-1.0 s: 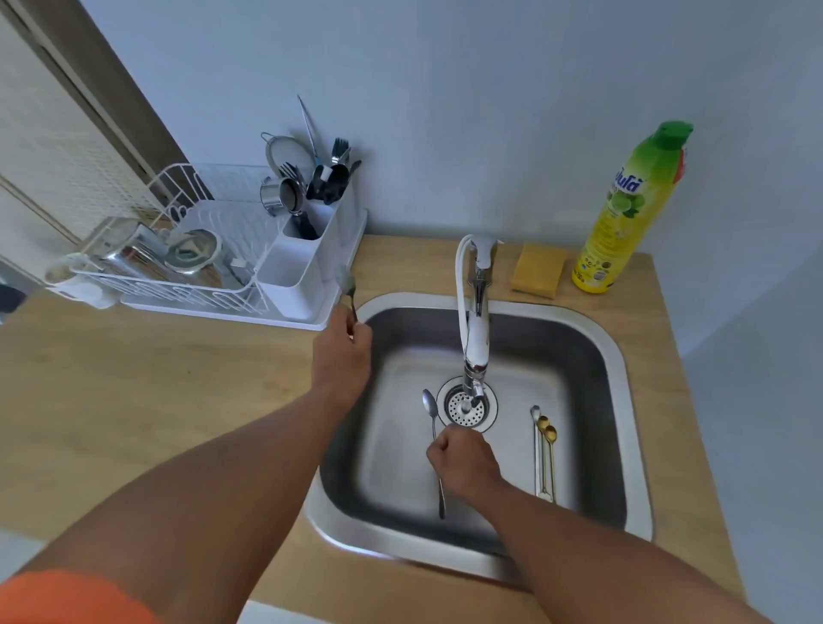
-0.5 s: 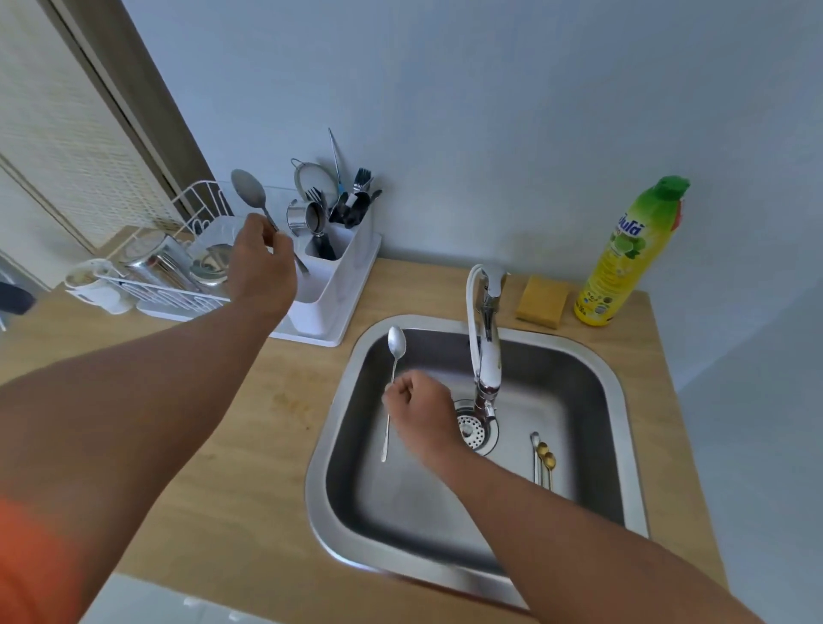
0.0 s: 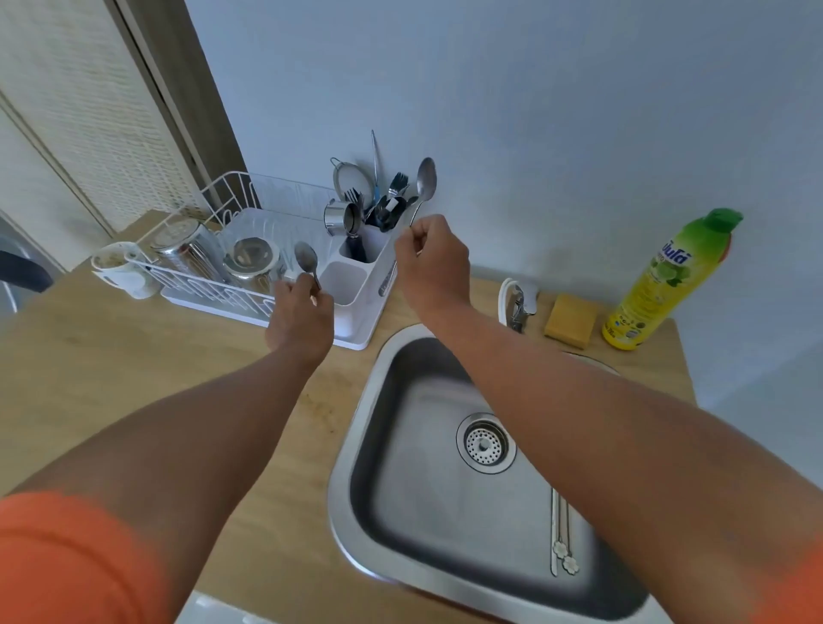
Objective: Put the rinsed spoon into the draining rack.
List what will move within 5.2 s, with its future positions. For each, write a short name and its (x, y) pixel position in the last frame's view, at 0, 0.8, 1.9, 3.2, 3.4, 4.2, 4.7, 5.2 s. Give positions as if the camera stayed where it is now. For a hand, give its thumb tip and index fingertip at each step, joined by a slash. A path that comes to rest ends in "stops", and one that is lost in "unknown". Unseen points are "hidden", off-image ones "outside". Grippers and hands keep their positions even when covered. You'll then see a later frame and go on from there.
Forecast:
silver tablespoon: (414, 216) (353, 284) (364, 266) stops
slim silver spoon: (553, 528) (553, 528) (553, 528) (551, 497) (538, 500) (470, 460) (425, 371) (340, 228)
gold spoon with flower-tipped handle: (559, 518) (559, 518) (559, 518) (561, 494) (558, 495) (551, 507) (507, 524) (462, 497)
left hand: (319, 292)/(317, 297) (329, 319)/(325, 329) (479, 447)/(471, 453) (538, 491)/(528, 498) (524, 493)/(522, 498) (459, 448)/(446, 451) (414, 361)/(406, 368) (328, 223)/(324, 231)
right hand: (410, 234)/(409, 242) (354, 296)/(348, 300) (557, 505)/(556, 509) (549, 497)/(554, 500) (548, 498)/(551, 500) (545, 506)/(544, 504) (498, 507)/(500, 516) (454, 484)/(455, 492)

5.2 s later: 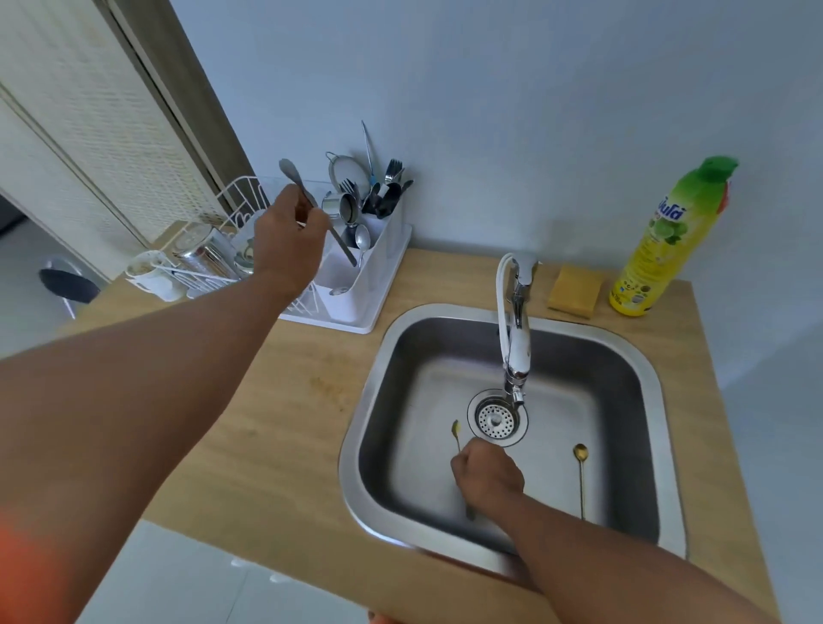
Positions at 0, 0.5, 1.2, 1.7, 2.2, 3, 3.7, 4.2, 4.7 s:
slim silver spoon: (319, 214) (317, 255) (322, 283) stops
gold spoon with flower-tipped handle: (462, 463) (426, 386) (360, 241) (351, 269) hidden hidden hidden hidden hidden
gold spoon with flower-tipped handle: (581, 484) (581, 484) (581, 484) (581, 484) (580, 481) (579, 478) (577, 495) (434, 404) (356, 220)
left hand: (314, 212)/(312, 220) (313, 255)/(311, 255) (318, 283)/(320, 286) (309, 302)/(310, 305) (350, 354)/(349, 356) (381, 375)/(377, 367) (368, 381)/(367, 349) stops
right hand: (461, 455)/(463, 463) (431, 380)/(428, 390) (364, 217)/(360, 218) (350, 265)/(348, 264) (391, 352)/(390, 349) (562, 481)/(564, 489) (580, 499)/(584, 499) (437, 400)/(439, 407) (359, 220)/(360, 229)

